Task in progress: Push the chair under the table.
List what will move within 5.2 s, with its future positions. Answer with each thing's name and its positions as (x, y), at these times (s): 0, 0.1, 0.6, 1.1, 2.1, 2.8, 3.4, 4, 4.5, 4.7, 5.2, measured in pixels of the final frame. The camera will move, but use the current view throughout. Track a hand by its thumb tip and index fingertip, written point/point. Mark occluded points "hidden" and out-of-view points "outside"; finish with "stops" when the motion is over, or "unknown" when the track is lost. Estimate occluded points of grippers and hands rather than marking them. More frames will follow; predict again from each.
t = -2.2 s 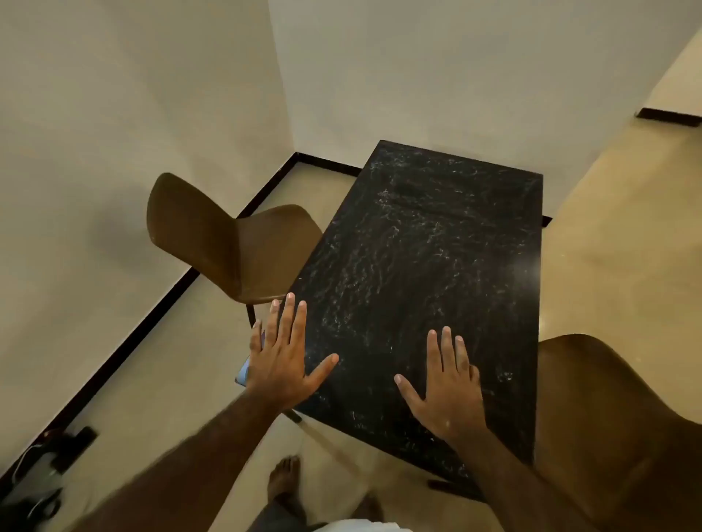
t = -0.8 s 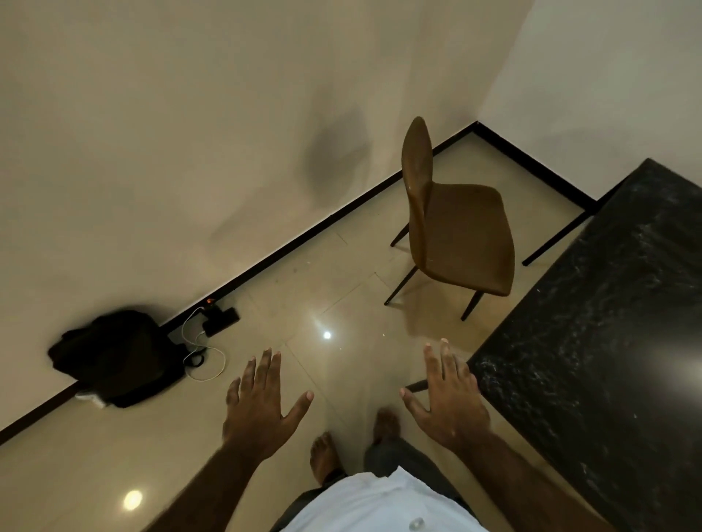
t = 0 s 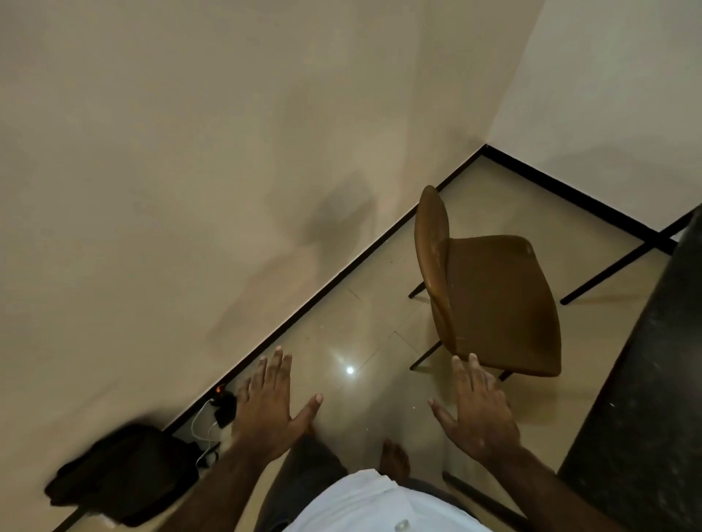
brown chair: (466, 298) (466, 298) (466, 298) (466, 298) (466, 298) (473, 280) (551, 302) (580, 311) (580, 304) (577, 298) (582, 294)
left hand: (317, 395)/(287, 350) (325, 362)/(299, 321) (362, 237)/(357, 200) (455, 188)/(459, 155) (465, 218)/(463, 202) (470, 214)/(461, 213) (583, 232)/(572, 229) (629, 261)/(621, 258) (623, 260)/(615, 255) (615, 255)/(608, 250) (616, 254)/(605, 250)
right hand: (427, 396)/(457, 355) (421, 366)/(454, 331) (425, 248)/(470, 237) (490, 210)/(540, 213) (477, 271)/(505, 302) (483, 290)/(473, 317) (547, 322)/(529, 346) (588, 336)/(565, 356) (577, 332)/(553, 349) (567, 327)/(544, 342) (571, 322)/(548, 338)

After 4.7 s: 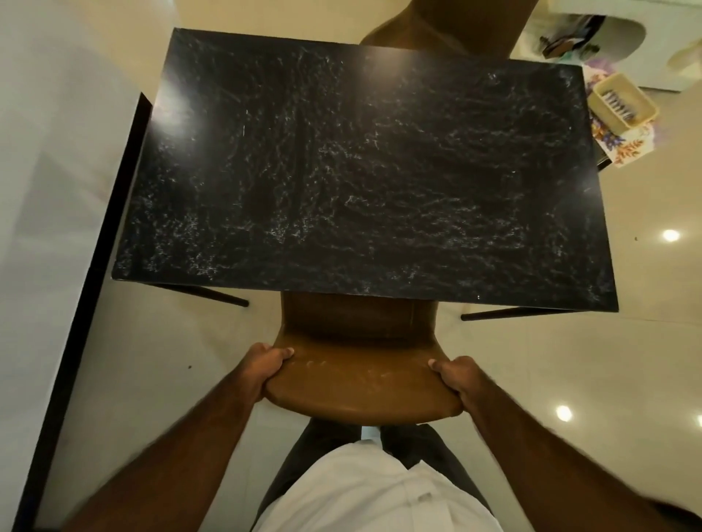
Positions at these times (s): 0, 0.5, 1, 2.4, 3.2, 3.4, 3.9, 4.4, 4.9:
brown chair: (360, 353) (358, 353) outside stops
left hand: (293, 349)/(284, 357) (290, 348)/(280, 356) (345, 358)/(318, 313) outside outside outside outside outside outside
right hand: (430, 361)/(448, 367) (426, 361)/(444, 367) (409, 362)/(433, 334) outside outside outside outside outside outside

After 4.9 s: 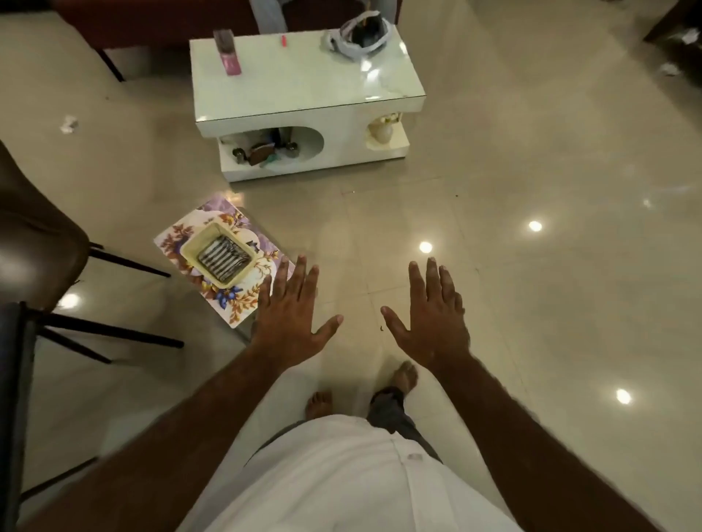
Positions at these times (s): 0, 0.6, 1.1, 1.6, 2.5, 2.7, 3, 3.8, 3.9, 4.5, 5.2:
brown chair: (33, 241) (33, 241) (33, 241) (33, 241) (33, 241) (33, 241) (33, 241) (33, 241) (33, 241) (33, 241) (6, 216)
left hand: (339, 313)/(311, 268) (376, 210)/(332, 181) (329, 154)/(287, 139) (263, 110)/(222, 111) (161, 45)/(111, 50) (124, 45)/(74, 54) (55, 33)/outside outside outside outside outside
right hand: (385, 308)/(419, 263) (410, 194)/(420, 156) (349, 131)/(350, 93) (278, 90)/(272, 58) (161, 17)/outside (122, 16)/outside (52, 20)/outside outside outside outside outside

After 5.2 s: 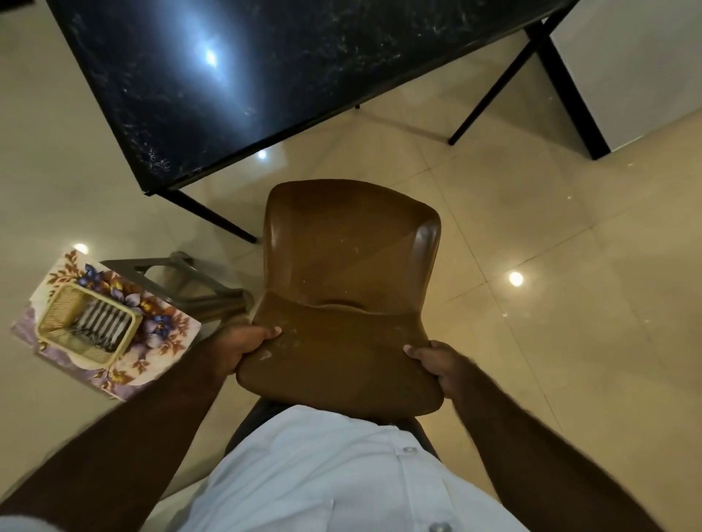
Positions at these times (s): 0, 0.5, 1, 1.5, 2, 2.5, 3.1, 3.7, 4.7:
brown chair: (346, 305) (375, 269) (428, 205) (420, 160) (414, 157) (419, 162) (415, 166) (415, 164) (393, 145)
left hand: (284, 332)/(273, 337) (309, 291)/(300, 299) (403, 231)/(395, 241) (389, 166)/(388, 178) (369, 143)/(354, 157) (377, 153)/(365, 172) (375, 162)/(366, 174) (375, 166)/(374, 180) (457, 119)/(408, 115)
right hand: (400, 345)/(413, 350) (457, 300)/(470, 310) (534, 202)/(541, 211) (511, 109)/(524, 115) (488, 87)/(492, 98) (491, 87)/(492, 99) (485, 96)/(488, 110) (491, 98)/(491, 112) (477, 115)/(463, 94)

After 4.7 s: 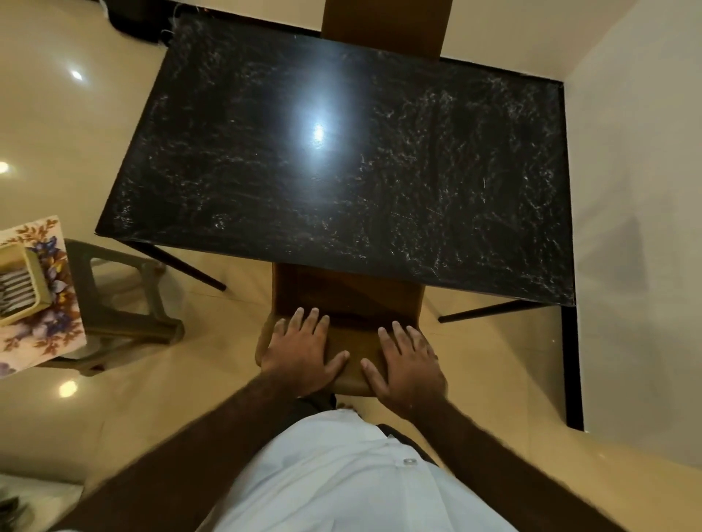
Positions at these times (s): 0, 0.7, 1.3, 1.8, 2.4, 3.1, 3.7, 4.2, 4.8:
left hand: (349, 349)/(327, 312) (337, 362)/(303, 324) (275, 443)/(254, 391) outside outside outside outside outside outside
right hand: (364, 358)/(382, 326) (369, 366)/(388, 350) (351, 376)/(372, 346) outside/(143, 485) outside outside outside outside outside

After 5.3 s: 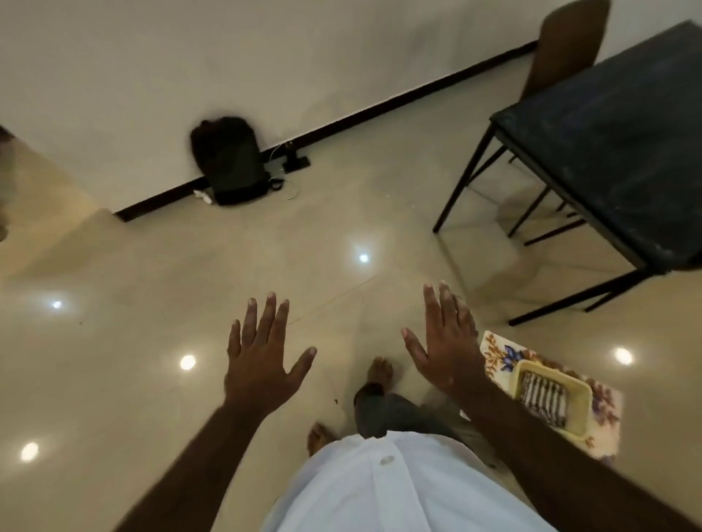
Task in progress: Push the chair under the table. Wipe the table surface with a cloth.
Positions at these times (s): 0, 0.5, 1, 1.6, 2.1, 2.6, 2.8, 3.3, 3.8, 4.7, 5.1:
checkered cloth: (544, 398) (544, 398) (544, 398) (544, 398) (544, 398) (544, 398) (549, 400) (575, 385) (597, 293) (655, 232) (653, 230)
left hand: (310, 347)/(280, 300) (392, 225)/(376, 187) (466, 161)/(474, 131) (547, 222)/(588, 212) (572, 306)/(603, 300) (548, 316)/(566, 308) (544, 309)/(559, 300) (557, 283)/(574, 269) (567, 204)/(576, 189) (571, 137)/(570, 129) (581, 158)/(582, 144)
right hand: (405, 331)/(430, 289) (457, 242)/(487, 218) (500, 200)/(540, 195) (545, 266)/(582, 295) (550, 355)/(561, 379) (532, 369)/(533, 381) (528, 376)/(533, 394) (579, 377)/(594, 389) (631, 283)/(625, 288) (650, 217)/(659, 224) (643, 215)/(665, 215)

